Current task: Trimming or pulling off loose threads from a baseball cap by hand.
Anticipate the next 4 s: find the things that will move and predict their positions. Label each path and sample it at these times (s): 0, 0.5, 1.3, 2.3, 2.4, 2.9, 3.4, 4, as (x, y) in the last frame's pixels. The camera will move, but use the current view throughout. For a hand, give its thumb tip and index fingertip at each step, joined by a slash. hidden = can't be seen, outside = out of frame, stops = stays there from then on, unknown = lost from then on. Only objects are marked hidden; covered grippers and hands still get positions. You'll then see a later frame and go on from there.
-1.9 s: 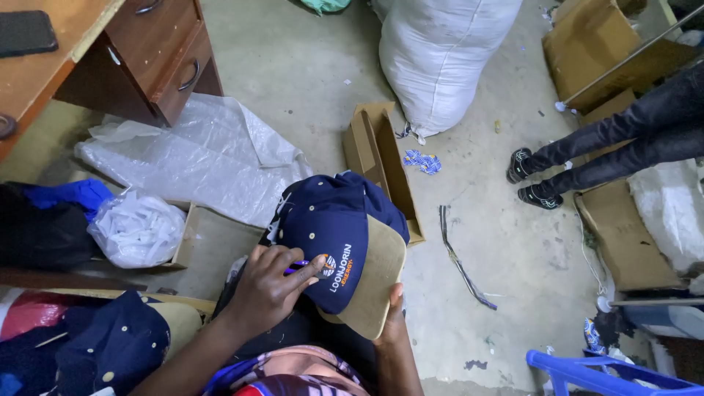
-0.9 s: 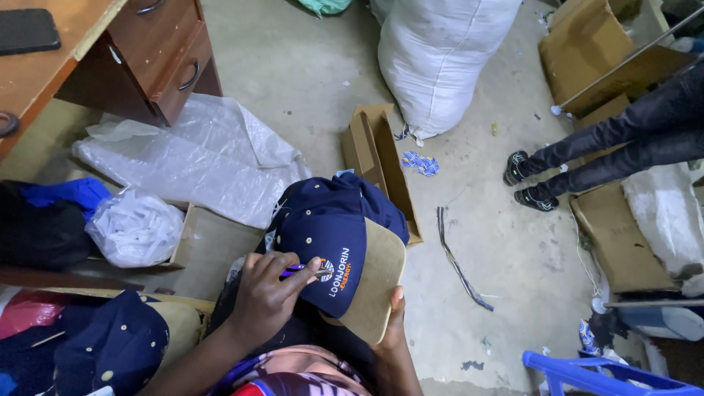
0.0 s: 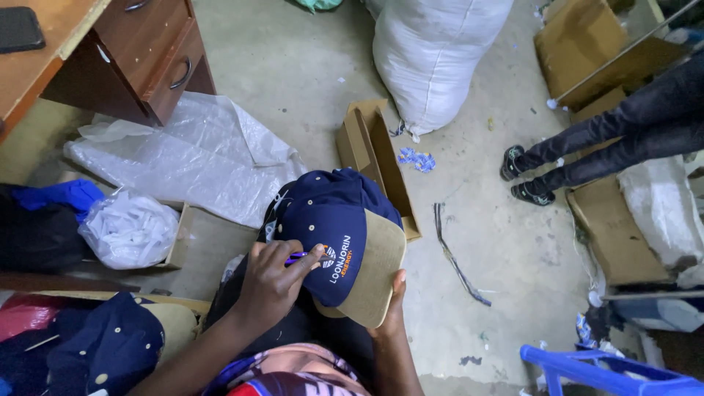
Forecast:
purple thread snips: (300, 256) (303, 279) (305, 272) (301, 272) (300, 272) (302, 272) (308, 269) (308, 264)
left hand: (308, 268)/(321, 248) (315, 291)/(324, 268) (320, 286)/(326, 263) (317, 287)/(323, 264) (314, 283)/(321, 263) (313, 281)/(322, 267) (307, 284)/(324, 259) (311, 277)/(328, 258)
right hand: (404, 276)/(375, 252) (409, 271)/(383, 249) (414, 266)/(389, 243) (411, 267)/(383, 245) stops

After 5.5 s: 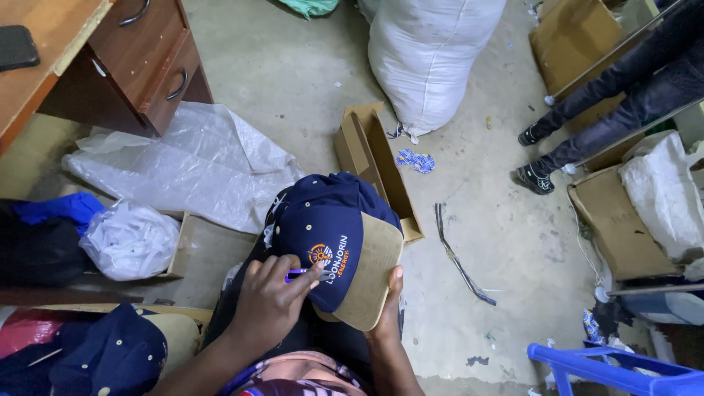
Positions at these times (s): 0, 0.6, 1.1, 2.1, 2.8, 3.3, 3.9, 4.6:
right hand: (402, 274)/(381, 252) (403, 279)/(371, 249) (402, 276)/(377, 250) (401, 276)/(372, 250) (397, 278)/(363, 250) (395, 281)/(366, 252) stops

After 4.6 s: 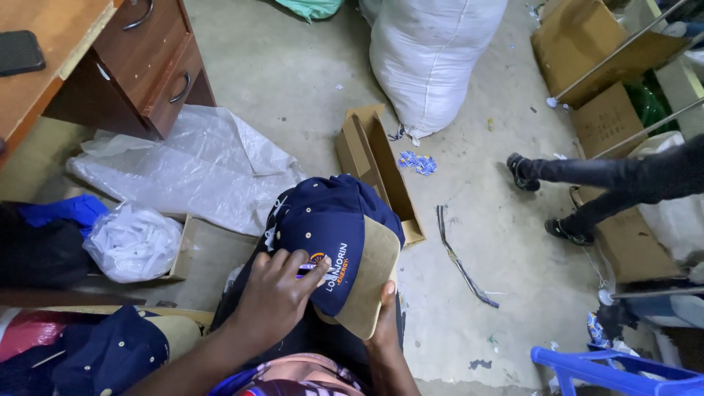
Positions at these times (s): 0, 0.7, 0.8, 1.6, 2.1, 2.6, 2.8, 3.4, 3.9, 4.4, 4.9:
purple thread snips: (307, 267) (304, 276) (306, 279) (293, 268) (297, 269) (301, 266) (301, 266) (301, 266) (290, 266) (299, 264) (302, 266)
left hand: (312, 280)/(326, 259) (305, 295)/(320, 260) (307, 296)/(318, 260) (308, 284)/(319, 258) (311, 281)/(321, 260) (309, 280)/(320, 258) (310, 279)/(322, 259) (311, 278)/(319, 259) (306, 278)/(319, 264) (310, 278)/(321, 258) (317, 281)/(329, 259)
right hand: (390, 287)/(368, 256) (390, 286)/(367, 257) (389, 288)/(360, 262) (392, 290)/(365, 260) (388, 291)/(366, 261) (385, 292)/(367, 261) (384, 292)/(367, 260) (379, 295)/(356, 261) (382, 297)/(356, 262) (379, 307)/(357, 261) (372, 307)/(347, 262)

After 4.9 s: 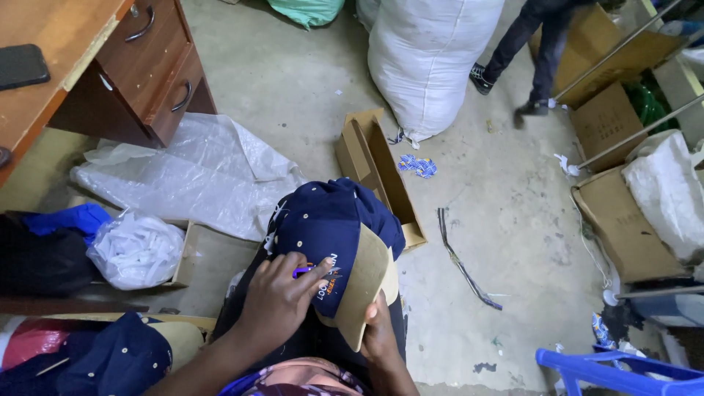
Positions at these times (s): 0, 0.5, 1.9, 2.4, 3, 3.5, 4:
right hand: (372, 311)/(348, 266) (375, 314)/(351, 267) (373, 319)/(352, 270) stops

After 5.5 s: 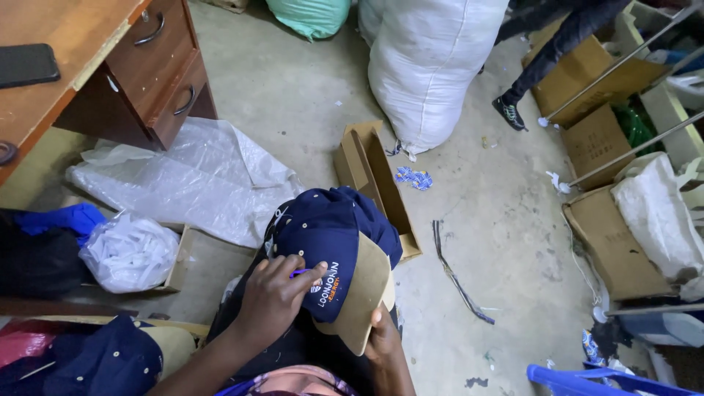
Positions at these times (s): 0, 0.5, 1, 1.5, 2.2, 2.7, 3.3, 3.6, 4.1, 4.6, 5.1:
purple thread snips: (300, 272) (304, 289) (297, 290) (304, 292) (301, 291) (304, 291) (302, 289) (310, 296) stops
left hand: (312, 282)/(323, 266) (313, 302)/(326, 280) (311, 305)/(319, 283) (316, 305)/(324, 281) (316, 303)/(328, 286) (318, 300)/(330, 281) (319, 302)/(327, 282) (319, 308)/(329, 286) (317, 309)/(330, 289) stops
right hand: (372, 314)/(351, 280) (390, 295)/(360, 271) (399, 291)/(367, 269) (395, 292)/(367, 272) (394, 293)/(366, 271) (397, 293)/(373, 269) stops

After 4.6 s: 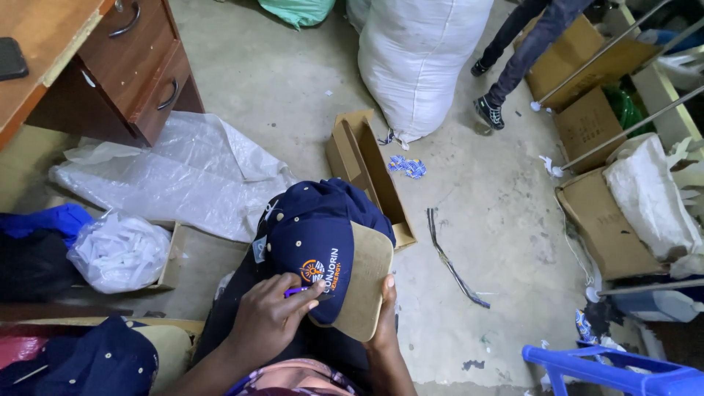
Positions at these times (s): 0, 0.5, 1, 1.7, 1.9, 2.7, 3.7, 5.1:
navy baseball cap with tan brim and embroidered logo: (328, 270) (327, 269) (328, 271) (346, 259) (342, 263) (339, 266) (336, 264) (346, 270)
purple thread snips: (298, 291) (300, 289) (299, 293) (293, 273) (284, 275) (290, 279) (291, 281) (291, 269)
left hand: (310, 303)/(322, 286) (305, 304)/(321, 285) (305, 302)/(321, 283) (301, 283)/(305, 254) (301, 283)/(306, 256) (308, 287)/(310, 260) (308, 287)/(309, 259) (301, 281)/(313, 259)
right hand: (393, 284)/(363, 258) (393, 282)/(369, 257) (392, 287)/(364, 261) (377, 320)/(361, 281) (369, 309)/(356, 273) (362, 313)/(347, 272) (358, 312)/(348, 273) (389, 299)/(366, 267)

